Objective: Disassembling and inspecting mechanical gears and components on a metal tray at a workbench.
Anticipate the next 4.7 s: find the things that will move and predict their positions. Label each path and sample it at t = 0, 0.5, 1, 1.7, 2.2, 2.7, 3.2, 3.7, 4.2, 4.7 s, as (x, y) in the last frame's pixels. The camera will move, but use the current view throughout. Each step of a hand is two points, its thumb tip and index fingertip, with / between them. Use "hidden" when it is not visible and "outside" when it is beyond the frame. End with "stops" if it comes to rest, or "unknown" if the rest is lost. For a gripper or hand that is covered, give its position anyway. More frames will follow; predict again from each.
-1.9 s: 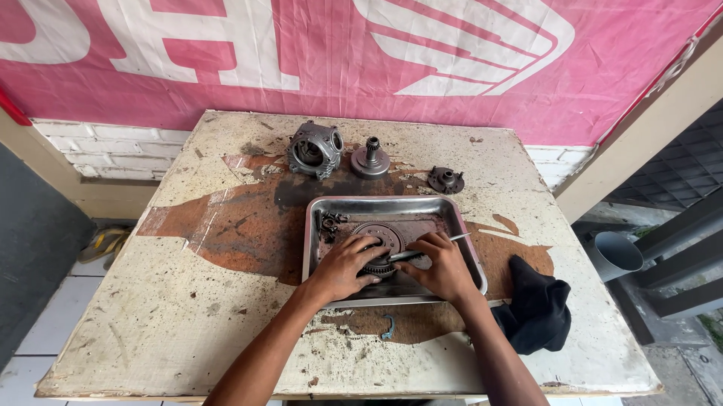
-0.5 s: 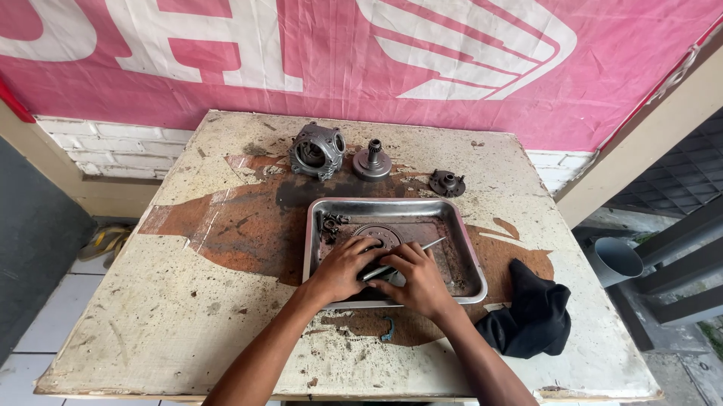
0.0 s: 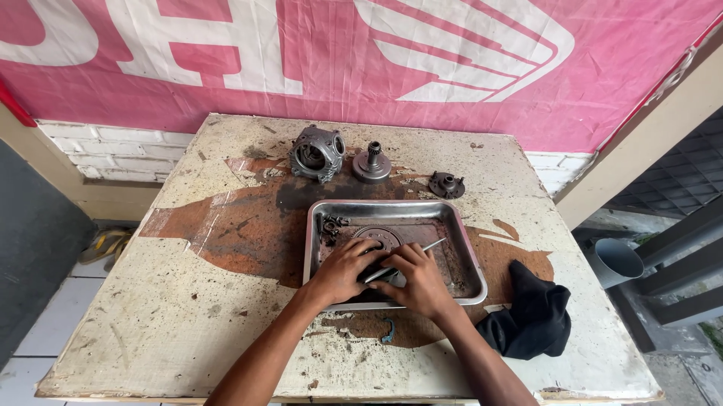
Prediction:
thin metal rod tool: (404, 259) (406, 259) (405, 261) (422, 252) (423, 251) (414, 257) (422, 253) (427, 253) stops
right hand: (372, 284)/(382, 269) (373, 284)/(385, 267) (372, 287)/(384, 270) (391, 272)/(402, 257) (393, 270)/(402, 256) (387, 283)/(395, 266) (391, 276)/(402, 260) (395, 273)/(405, 258) (397, 272)/(407, 256) (400, 267)/(411, 253)

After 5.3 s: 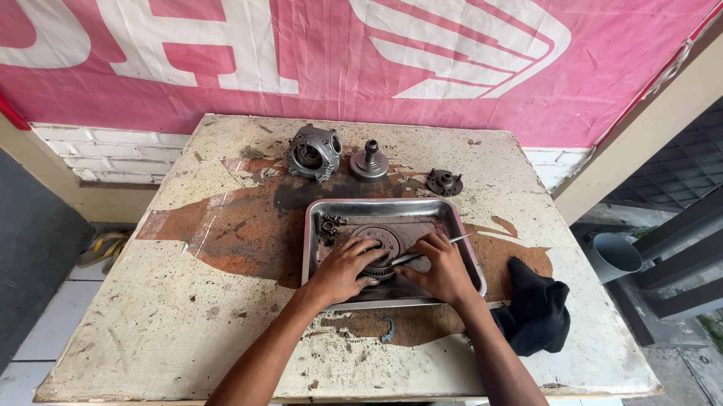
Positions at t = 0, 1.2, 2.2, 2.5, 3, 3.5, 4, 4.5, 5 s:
thin metal rod tool: (427, 250) (423, 253) (424, 251) (412, 256) (405, 261) (405, 261) (395, 266) (402, 262) (411, 258)
right hand: (400, 270)/(409, 255) (392, 276)/(402, 259) (392, 274)/(401, 259) (381, 283)/(392, 265) (373, 286)/(382, 269) (373, 288)/(385, 269) (366, 294)/(376, 275) (369, 290)/(380, 270) (377, 283)/(388, 267)

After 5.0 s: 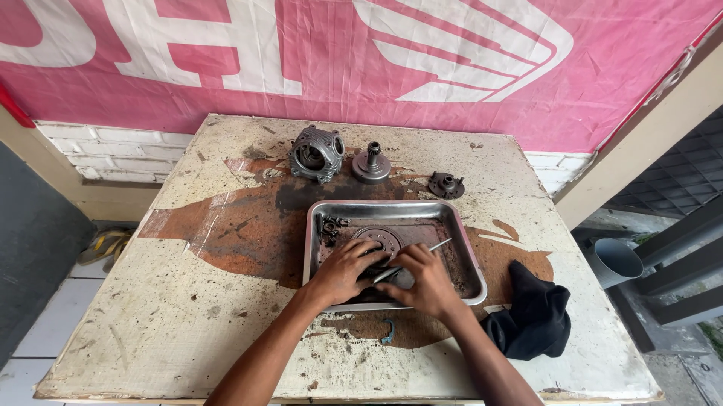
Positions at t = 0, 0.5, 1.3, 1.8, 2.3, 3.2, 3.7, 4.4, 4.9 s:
right hand: (377, 286)/(388, 270) (389, 278)/(401, 261) (370, 292)/(382, 272) (367, 293)/(379, 275) (382, 287)/(391, 269) (394, 272)/(406, 258) (388, 276)/(401, 261) stops

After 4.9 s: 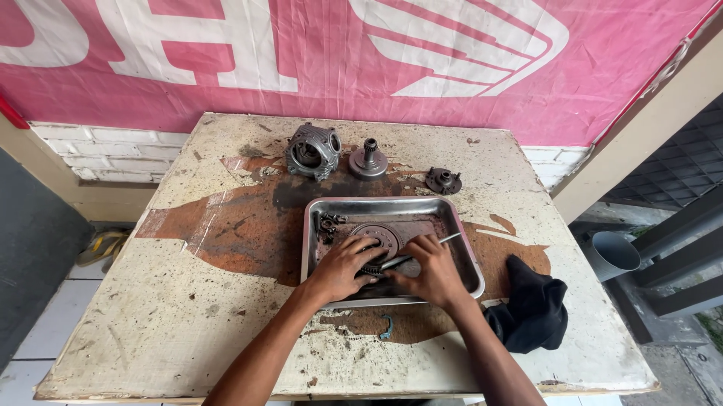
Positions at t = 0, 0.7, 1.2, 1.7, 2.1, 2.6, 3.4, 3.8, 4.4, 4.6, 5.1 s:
thin metal rod tool: (419, 250) (403, 259) (406, 257) (408, 258) (418, 251) (419, 252) (401, 260) (415, 253) (404, 262) (420, 251) (419, 250)
right hand: (387, 274)/(398, 258) (370, 285)/(381, 268) (376, 286)/(387, 266) (377, 286)/(390, 268) (387, 274)/(399, 259) (388, 274)/(401, 258) (370, 287)/(382, 269) (382, 280)/(393, 263) (372, 289)/(386, 271) (389, 271)/(403, 256) (389, 269)/(401, 254)

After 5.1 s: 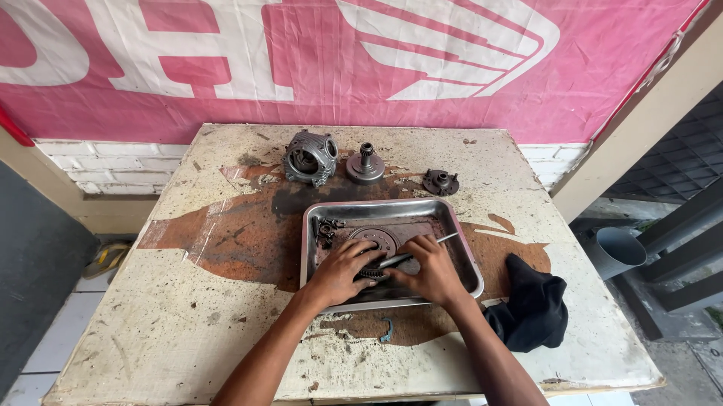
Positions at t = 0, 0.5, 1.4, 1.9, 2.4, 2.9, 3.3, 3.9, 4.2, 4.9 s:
right hand: (387, 270)/(399, 255) (391, 267)/(401, 253) (380, 282)/(389, 264) (381, 275)/(389, 261) (382, 279)/(392, 263) (382, 278)/(391, 262) (378, 283)/(388, 265) (381, 280)/(392, 263) (376, 284)/(388, 266) (386, 276)/(397, 260)

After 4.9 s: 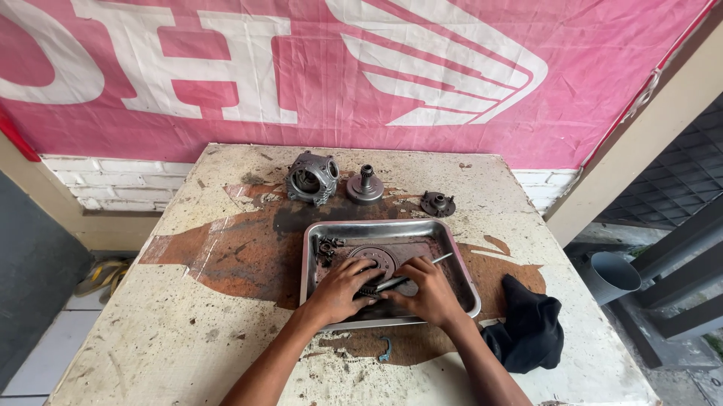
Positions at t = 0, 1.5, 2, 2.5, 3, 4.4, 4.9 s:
right hand: (384, 295)/(396, 279) (386, 296)/(398, 279) (384, 298)/(397, 281) (383, 299)/(393, 283) (373, 305)/(384, 288) (392, 287)/(401, 270) (391, 289)/(401, 273)

